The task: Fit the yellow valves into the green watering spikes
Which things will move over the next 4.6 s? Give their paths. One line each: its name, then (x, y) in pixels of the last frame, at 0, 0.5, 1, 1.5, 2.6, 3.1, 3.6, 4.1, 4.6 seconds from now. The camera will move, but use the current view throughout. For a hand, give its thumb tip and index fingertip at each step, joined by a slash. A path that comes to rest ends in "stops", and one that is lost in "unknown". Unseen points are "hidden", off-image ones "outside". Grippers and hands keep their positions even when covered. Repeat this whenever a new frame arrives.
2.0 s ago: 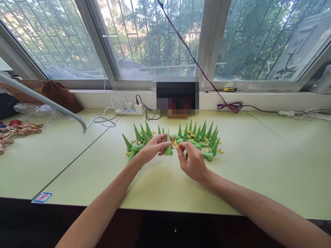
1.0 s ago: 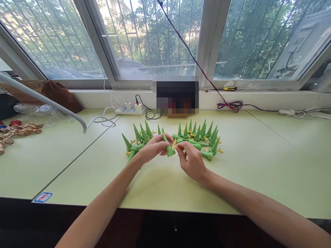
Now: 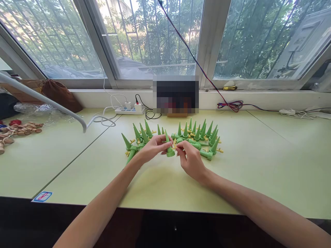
green watering spike: (169, 146) (169, 147) (169, 146) (170, 145) (170, 146) (169, 146) (173, 142) (175, 142) (176, 143)
right hand: (179, 149)/(177, 152) (178, 148)/(178, 151) (177, 147)/(179, 151) (177, 148)/(179, 153) (176, 148)/(179, 153) (174, 148)/(176, 154) (176, 144)/(179, 153) (174, 147)/(177, 156) (175, 151)/(178, 160)

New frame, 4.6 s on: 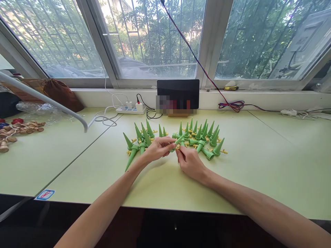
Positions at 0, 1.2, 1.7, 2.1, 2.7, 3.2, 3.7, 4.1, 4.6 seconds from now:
green watering spike: (177, 143) (176, 143) (177, 143) (177, 143) (177, 142) (167, 132) (168, 147) (167, 152) (168, 154)
yellow valve: (178, 147) (177, 148) (178, 148) (178, 148) (178, 147) (170, 138) (172, 153) stops
left hand: (177, 145)/(180, 146) (177, 145)/(181, 147) (178, 146)/(181, 147) (178, 145)/(180, 147) (178, 145)/(179, 147) (168, 134)/(167, 133) (170, 148)/(172, 145) (174, 141)/(171, 146) (173, 142)/(171, 146)
right hand: (176, 150)/(179, 160) (175, 148)/(177, 157) (176, 150)/(181, 161) (176, 150)/(180, 159) (175, 149)/(179, 158) (178, 148)/(174, 142) (179, 148)/(175, 148) (180, 148)/(177, 153) unknown

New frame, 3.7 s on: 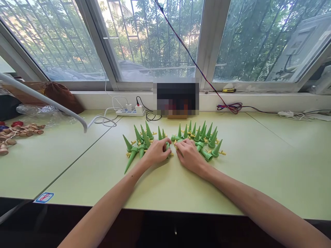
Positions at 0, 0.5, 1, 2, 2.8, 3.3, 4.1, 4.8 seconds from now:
green watering spike: (168, 149) (167, 153) (167, 156) (167, 156) (167, 156) (167, 156) (169, 151) (169, 142)
yellow valve: (171, 155) (171, 155) (172, 156) (172, 156) (172, 156) (172, 156) (174, 152) (174, 145)
left hand: (169, 149)/(172, 146) (173, 143)/(171, 147) (172, 144)/(171, 148) (174, 146)/(175, 150) (174, 147)/(174, 149) (174, 149)/(172, 152) (174, 149)/(176, 150) (172, 141)/(174, 141)

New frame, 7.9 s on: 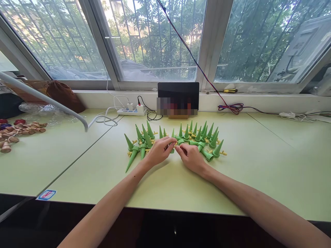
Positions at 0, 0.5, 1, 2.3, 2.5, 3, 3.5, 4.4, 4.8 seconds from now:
right hand: (176, 147)/(181, 156) (177, 148)/(177, 150) (176, 148)/(176, 148) (177, 148)/(178, 152) (176, 150)/(177, 150) (177, 148)/(182, 156) (176, 150)/(177, 150) (178, 149)/(182, 157) (177, 148)/(179, 154)

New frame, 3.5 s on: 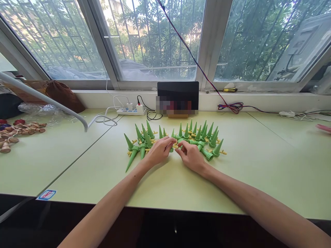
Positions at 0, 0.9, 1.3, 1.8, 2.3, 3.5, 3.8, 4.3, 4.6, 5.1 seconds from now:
left hand: (172, 143)/(177, 144) (173, 144)/(178, 146) (173, 144)/(177, 146) (173, 144)/(177, 146) (173, 144)/(176, 147) (174, 144)/(176, 147) (173, 144)/(176, 146) (172, 142)/(176, 141) (171, 144)/(172, 143) (167, 144)/(166, 143)
right hand: (176, 150)/(177, 150) (177, 148)/(182, 156) (177, 148)/(178, 154) (176, 150)/(178, 155) (177, 150)/(179, 155) (177, 149)/(182, 157) (177, 148)/(181, 156) (175, 147)/(183, 158) (170, 157)/(179, 166) (174, 153)/(181, 160)

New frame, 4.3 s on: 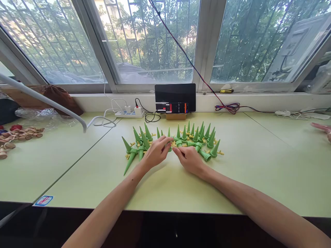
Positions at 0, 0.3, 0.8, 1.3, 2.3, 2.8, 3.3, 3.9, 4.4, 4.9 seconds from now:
green watering spike: (169, 141) (165, 142) hidden hidden (158, 144) (158, 144) (158, 144) hidden hidden hidden
green watering spike: (205, 156) (205, 156) (205, 156) (204, 153) hidden hidden (178, 148) (174, 142) stops
left hand: (170, 144)/(174, 143) (169, 146)/(170, 145) (166, 146)/(164, 145) (166, 145)/(166, 146) (182, 158)/(179, 160) (174, 151)/(175, 156) (181, 151)/(182, 147) (177, 147)/(176, 148) stops
right hand: (174, 149)/(181, 160) (168, 159)/(178, 168) (172, 155)/(180, 162) (195, 142)/(196, 142) (192, 161)/(185, 151) (182, 162)/(177, 156) (180, 145)/(179, 141) (183, 148)/(184, 152) (188, 144)/(190, 143) (186, 147)/(187, 143)

